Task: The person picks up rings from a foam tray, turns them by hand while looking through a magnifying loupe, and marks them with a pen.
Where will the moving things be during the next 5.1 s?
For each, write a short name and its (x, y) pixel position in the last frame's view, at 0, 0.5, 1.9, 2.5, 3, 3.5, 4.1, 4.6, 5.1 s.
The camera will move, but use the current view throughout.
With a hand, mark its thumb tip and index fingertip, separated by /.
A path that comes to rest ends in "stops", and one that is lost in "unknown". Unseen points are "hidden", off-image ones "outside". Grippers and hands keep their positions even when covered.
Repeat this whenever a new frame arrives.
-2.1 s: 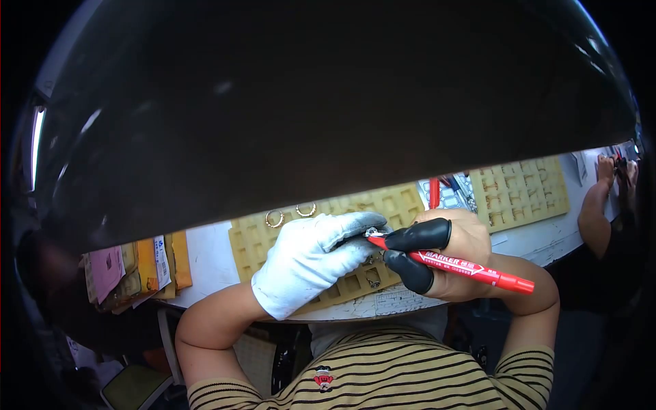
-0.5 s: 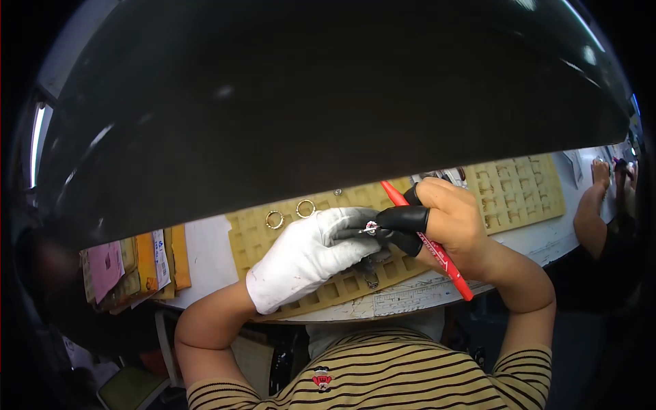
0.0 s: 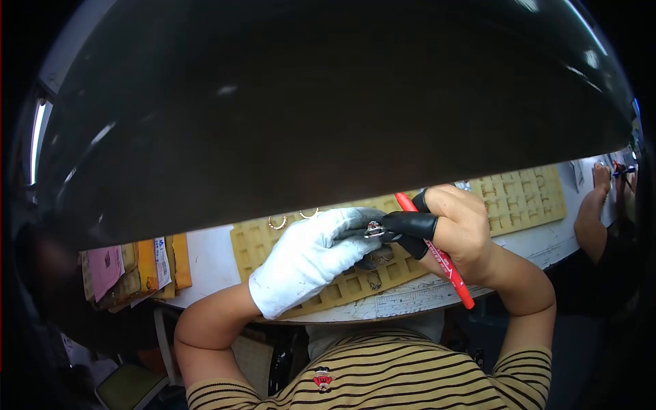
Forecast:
red marker pen: (436, 251) (440, 249) (438, 251) (436, 247) (437, 248) (441, 241) (435, 232) (426, 209) (327, 188)
silver ring with stone setting: (374, 230) (376, 229) (370, 228) (375, 225) (377, 227) (389, 221) (387, 221) (379, 195) hidden
left hand: (381, 240)/(379, 222) (379, 239)/(379, 222) (368, 234)/(369, 224) (362, 236)/(363, 220) (365, 239)/(367, 217) (366, 240)/(366, 219) (366, 238)/(367, 220) (222, 140)/(229, 129) (203, 138)/(213, 132)
right hand: (420, 246)/(441, 239) (418, 240)/(422, 229) (417, 244)/(419, 232) (406, 241)/(404, 224) (408, 242)/(403, 222) (395, 230)/(395, 211) (389, 232)/(390, 207) (387, 204)/(387, 182) (326, 184)/(321, 179)

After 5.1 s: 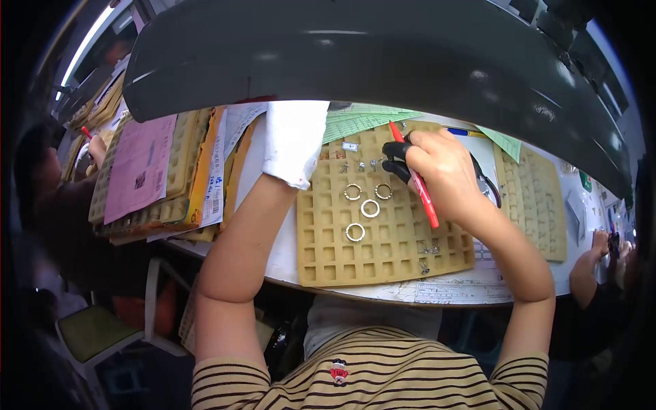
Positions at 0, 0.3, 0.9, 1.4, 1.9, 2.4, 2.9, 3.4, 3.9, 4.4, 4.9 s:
red marker pen: (414, 174) (396, 149) (433, 166) (461, 263) (470, 247) (483, 222) (477, 238) (484, 235) (484, 241) (464, 244) (469, 239)
silver ring with round setting: (423, 268) (423, 268) (423, 268) (423, 268) (433, 239) (440, 201) (438, 209) (439, 209) (438, 210) (433, 205) (436, 211)
left hand: (320, 95)/(329, 95) (317, 99)/(319, 93) (346, 90)/(349, 85) (417, 140)/(408, 126) (411, 193)/(426, 179) (439, 203)/(432, 193) (439, 219)/(431, 210) (449, 210)/(444, 224) (449, 210)/(444, 228) (448, 206)/(443, 212) (440, 218)/(437, 207)
right hand: (412, 172)/(414, 165) (399, 148)/(396, 138) (430, 165)/(422, 151) (462, 265)/(467, 258) (452, 246)/(449, 234) (460, 218)/(460, 197) (455, 227)/(451, 204) (457, 227)/(448, 208) (453, 233)/(448, 213) (461, 238)/(472, 242) (458, 222)/(459, 206)

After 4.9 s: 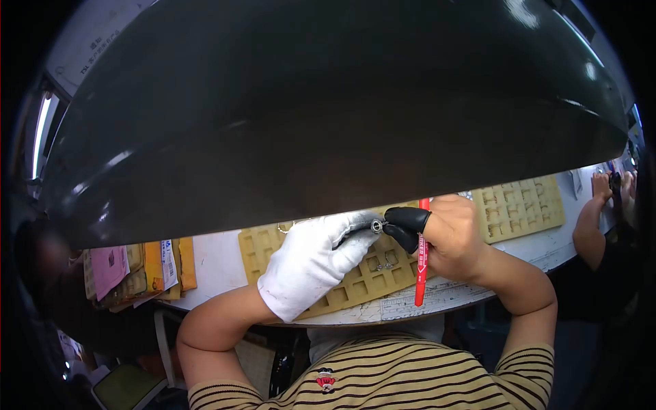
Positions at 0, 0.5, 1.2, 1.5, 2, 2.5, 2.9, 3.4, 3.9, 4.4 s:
red marker pen: (422, 251) (418, 249) (425, 253) (430, 253) (431, 250) (432, 252) (434, 258) stops
left hand: (374, 239)/(374, 223) (371, 242)/(367, 225) (368, 240)/(366, 224) (370, 237)/(369, 217) (366, 240)/(366, 224) (365, 238)/(365, 217) (374, 247)/(373, 231) (372, 245)/(369, 232) stops
right hand: (407, 232)/(400, 217) (401, 235)/(395, 222) (390, 241)/(389, 220) (390, 244)/(387, 220) (388, 238)/(386, 212) (399, 237)/(392, 216) (396, 242)/(390, 222) stops

